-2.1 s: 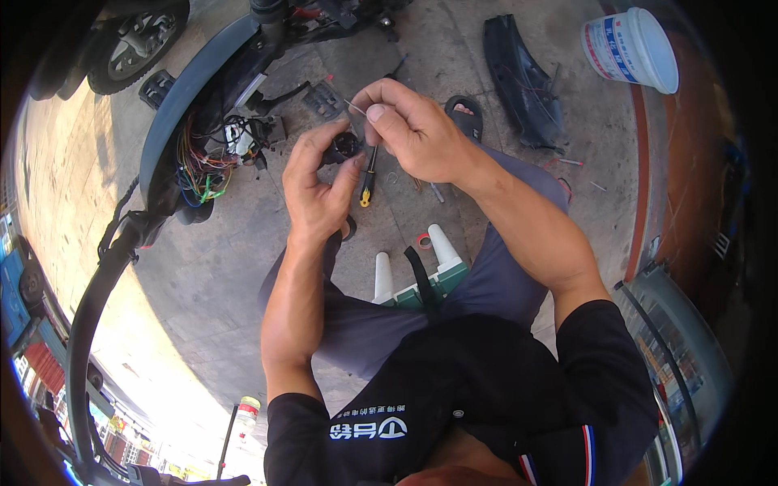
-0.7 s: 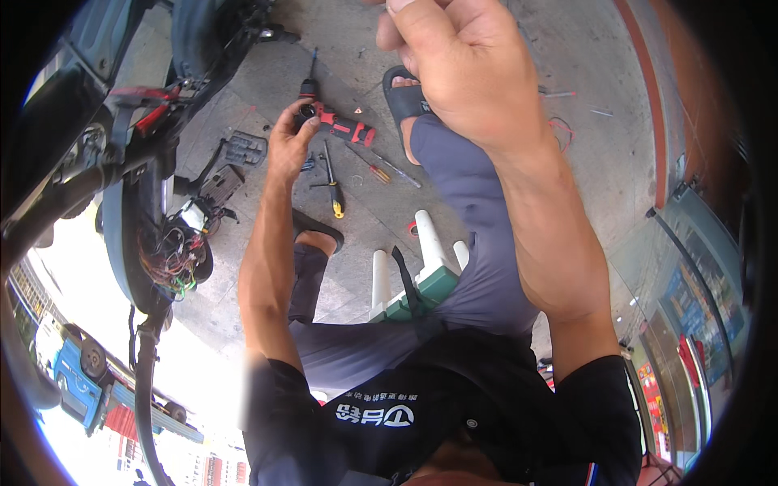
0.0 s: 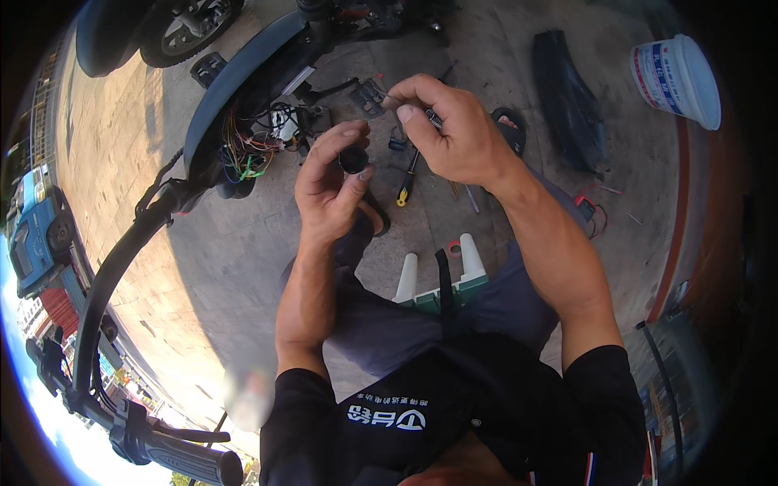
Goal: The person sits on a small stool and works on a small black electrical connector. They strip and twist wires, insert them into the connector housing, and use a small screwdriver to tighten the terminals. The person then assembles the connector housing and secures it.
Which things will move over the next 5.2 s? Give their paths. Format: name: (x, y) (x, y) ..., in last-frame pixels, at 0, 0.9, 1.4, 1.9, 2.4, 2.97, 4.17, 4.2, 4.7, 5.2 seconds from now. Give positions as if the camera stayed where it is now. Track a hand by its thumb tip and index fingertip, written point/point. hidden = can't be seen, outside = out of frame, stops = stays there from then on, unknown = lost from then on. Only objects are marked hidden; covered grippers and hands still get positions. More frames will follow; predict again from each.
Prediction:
black cylindrical connector housing: (353, 159) (320, 144) (330, 131) (343, 130) (356, 136) (368, 117) (383, 97) (384, 97) (380, 116) (363, 132)
thin metal screwdriver with socket end: (419, 111) (388, 101) (384, 87) (384, 114) (394, 116) (407, 107) (422, 83) (423, 83) (413, 101) (398, 137)
key with round black head: hidden hidden hidden hidden (333, 155) (340, 142) (342, 139) (342, 139) (352, 143) hidden
left hand: (368, 169)/(353, 133) (339, 152)/(320, 117) (348, 143)/(329, 107) (353, 144)/(339, 114) (369, 152)/(349, 115) (351, 141)/(348, 121) (350, 141)/(347, 126) (351, 141)/(347, 126) (363, 146)/(361, 133) (351, 152)/(354, 139)
right hand: (408, 112)/(397, 104) (378, 105)/(361, 90) (389, 99)/(372, 73) (367, 127)/(359, 113) (374, 124)/(375, 117) (379, 125)/(368, 96) (395, 96)/(383, 78) (395, 97)/(383, 80) (383, 119)/(376, 96) (360, 151)/(348, 117)

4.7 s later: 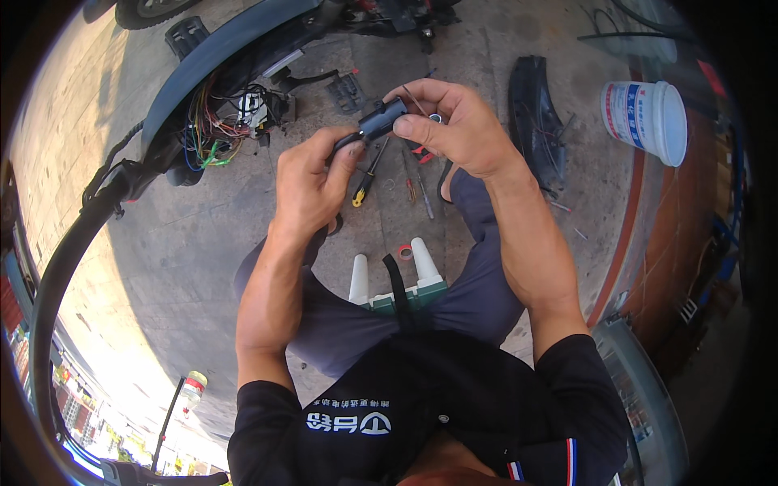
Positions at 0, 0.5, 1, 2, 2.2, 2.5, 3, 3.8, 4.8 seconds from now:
black cylindrical connector housing: (383, 119) (363, 134) (361, 138) (338, 159) (337, 157) (344, 153) (353, 159) (335, 159) hidden
thin metal screwdriver with socket end: (425, 112) (408, 147) (401, 153) (396, 143) (398, 142) (409, 139) (411, 132) (353, 172) (352, 216)
key with round black head: (344, 142) hidden hidden (360, 145) (361, 143) (370, 135) (385, 127) (361, 150) (351, 187)
left hand: (356, 148)/(355, 133) (341, 152)/(346, 138) (368, 174)/(344, 100) (328, 184)/(339, 95) (333, 186)/(343, 100) (367, 184)/(352, 117) (377, 185)/(368, 135) (329, 129)/(335, 153) (333, 156)/(331, 175)
right hand: (392, 125)/(383, 98) (365, 156)/(360, 117) (365, 161)/(358, 116) (373, 151)/(361, 125) (376, 150)/(365, 129) (380, 143)/(369, 120) (379, 139)/(374, 114) (356, 159)/(363, 147) (341, 198)/(347, 182)

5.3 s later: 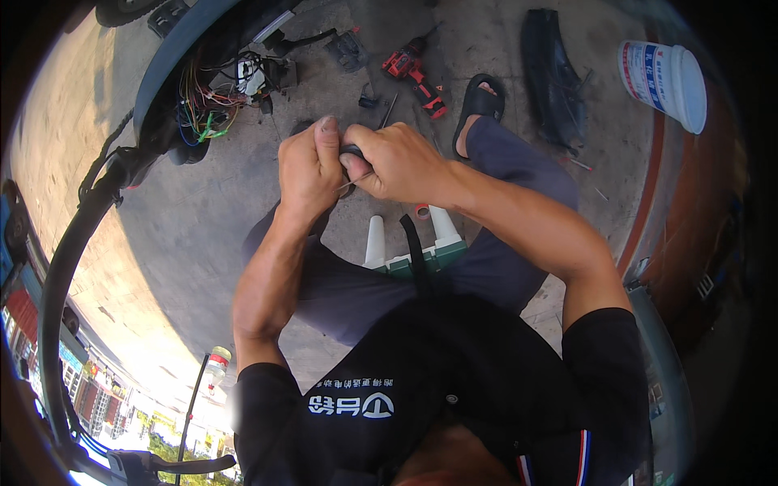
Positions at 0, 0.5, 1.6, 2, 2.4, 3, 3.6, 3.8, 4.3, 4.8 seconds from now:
black cylindrical connector housing: hidden (333, 117) (294, 114) (294, 110) (283, 105) (309, 113) (344, 129) stops
thin metal screwdriver with socket end: (354, 182) (384, 122) (371, 129) (351, 114) (377, 114) (391, 119) hidden hidden hidden hidden
key with round black head: (351, 152) (373, 99) (329, 119) (331, 111) hidden hidden hidden hidden hidden hidden
left hand: (326, 117)/(332, 138) (357, 127)/(352, 97) (237, 78)/(276, 104) (250, 69)/(285, 99) (330, 70)/(322, 87) (355, 88)/(348, 110) (396, 120)/(368, 116) (388, 108)/(363, 118) (385, 108)/(360, 120) (392, 112)/(364, 116)
right hand: (343, 158)/(346, 144) (362, 110)/(366, 98) (330, 112)/(328, 149) (323, 123)/(323, 136) (329, 114)/(332, 87) (361, 121)/(355, 111) (356, 120)/(338, 95) (358, 123)/(343, 103) (353, 125)/(344, 100) (361, 126)/(342, 98)

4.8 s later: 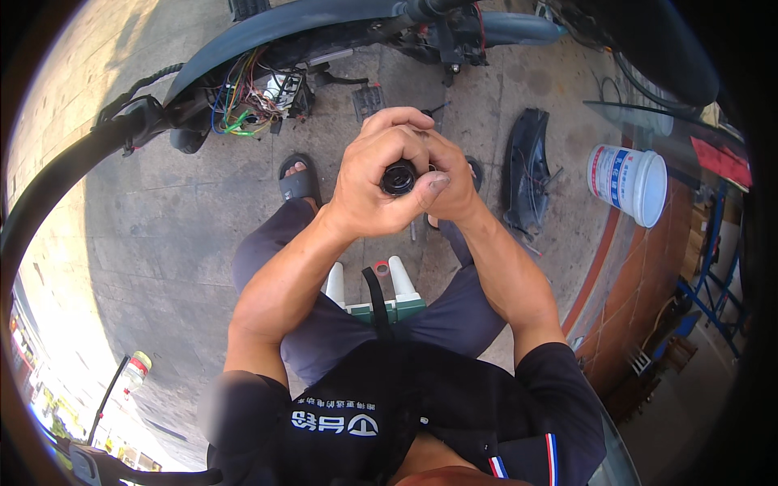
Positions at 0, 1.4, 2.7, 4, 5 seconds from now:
black cylindrical connector housing: (399, 177) (384, 146) (409, 168) (405, 166) (408, 173)
left hand: (441, 174)/(417, 170) (430, 143)/(409, 139) (449, 168)/(428, 151) (452, 179)/(429, 142) (450, 179)/(433, 146)
right hand: (395, 176)/(388, 147) (394, 159)/(385, 163) (398, 163)/(388, 138) (410, 146)/(398, 137) (410, 152)/(394, 137)

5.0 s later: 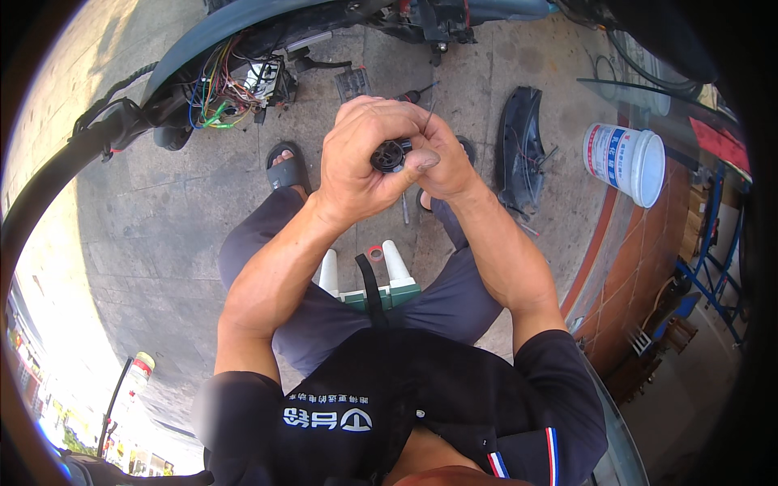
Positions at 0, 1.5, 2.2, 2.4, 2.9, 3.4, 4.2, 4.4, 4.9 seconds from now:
black cylindrical connector housing: (389, 156) (366, 126) (371, 128) (371, 129) (373, 129) (371, 119) (367, 123) (367, 123) (358, 113)
thin metal screwdriver with socket end: (429, 118) (439, 126) (450, 132) (450, 132) (449, 131) (447, 132) (451, 135) (448, 135) (443, 134)
key with round black head: hidden hidden (420, 119) (422, 118) (422, 116) (415, 114) (415, 113) (413, 111) (406, 105)
left hand: (435, 159)/(414, 126) (414, 138)/(398, 101) (414, 149)/(411, 107) (415, 149)/(411, 107) (416, 150)/(413, 106) (406, 144)/(400, 89) (397, 143)/(395, 105) (397, 143)/(394, 104) (384, 131)/(384, 93)
right hand: (393, 134)/(376, 119) (398, 124)/(392, 112) (402, 129)/(411, 109) (404, 128)/(413, 108) (404, 126)/(415, 102) (406, 123)/(410, 97) (415, 124)/(419, 100) (413, 125)/(416, 98) (406, 125)/(405, 86)

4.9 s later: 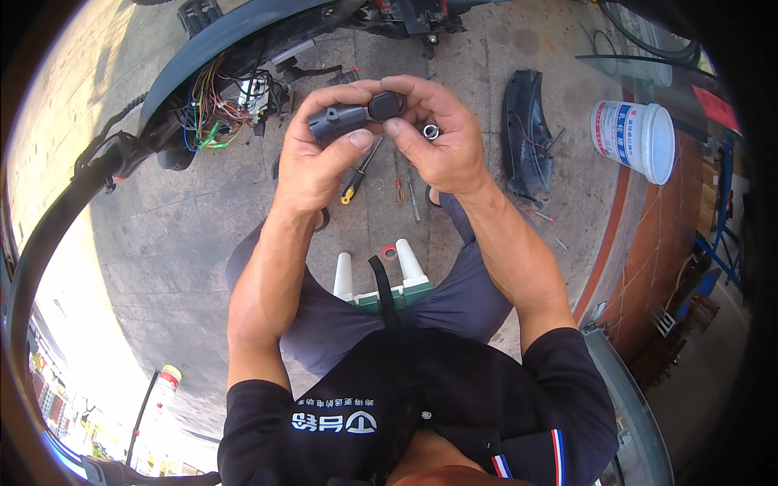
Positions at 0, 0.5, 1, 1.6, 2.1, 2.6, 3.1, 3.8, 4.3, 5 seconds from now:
black cylindrical connector housing: (337, 122) (334, 115) (334, 117) (328, 128) (343, 146) (352, 144) (359, 172) (352, 173) (346, 162) (335, 160)
thin metal screwdriver with socket end: (429, 131) (417, 136) (415, 142) (402, 136) (401, 141) (411, 128) (387, 146) (384, 146) (388, 136) (374, 159)
key with round black head: (387, 106) (363, 120) (361, 125) hidden hidden hidden hidden hidden hidden hidden
left hand: (364, 137)/(362, 97) (301, 96)/(361, 92) (306, 96)/(356, 104) (369, 119)/(358, 96) (388, 128)/(372, 125) (369, 140)/(356, 134) (368, 176)/(359, 162) (359, 172)/(355, 159) (361, 167)/(347, 152) (351, 163)/(336, 152)
right hand: (391, 127)/(382, 87) (366, 141)/(367, 108) (367, 144)/(368, 115) (373, 131)/(365, 108) (362, 139)/(357, 121) (370, 134)/(366, 107) (362, 175)/(353, 142) (351, 175)/(344, 138) (362, 148)/(355, 130) (361, 161)/(361, 151)

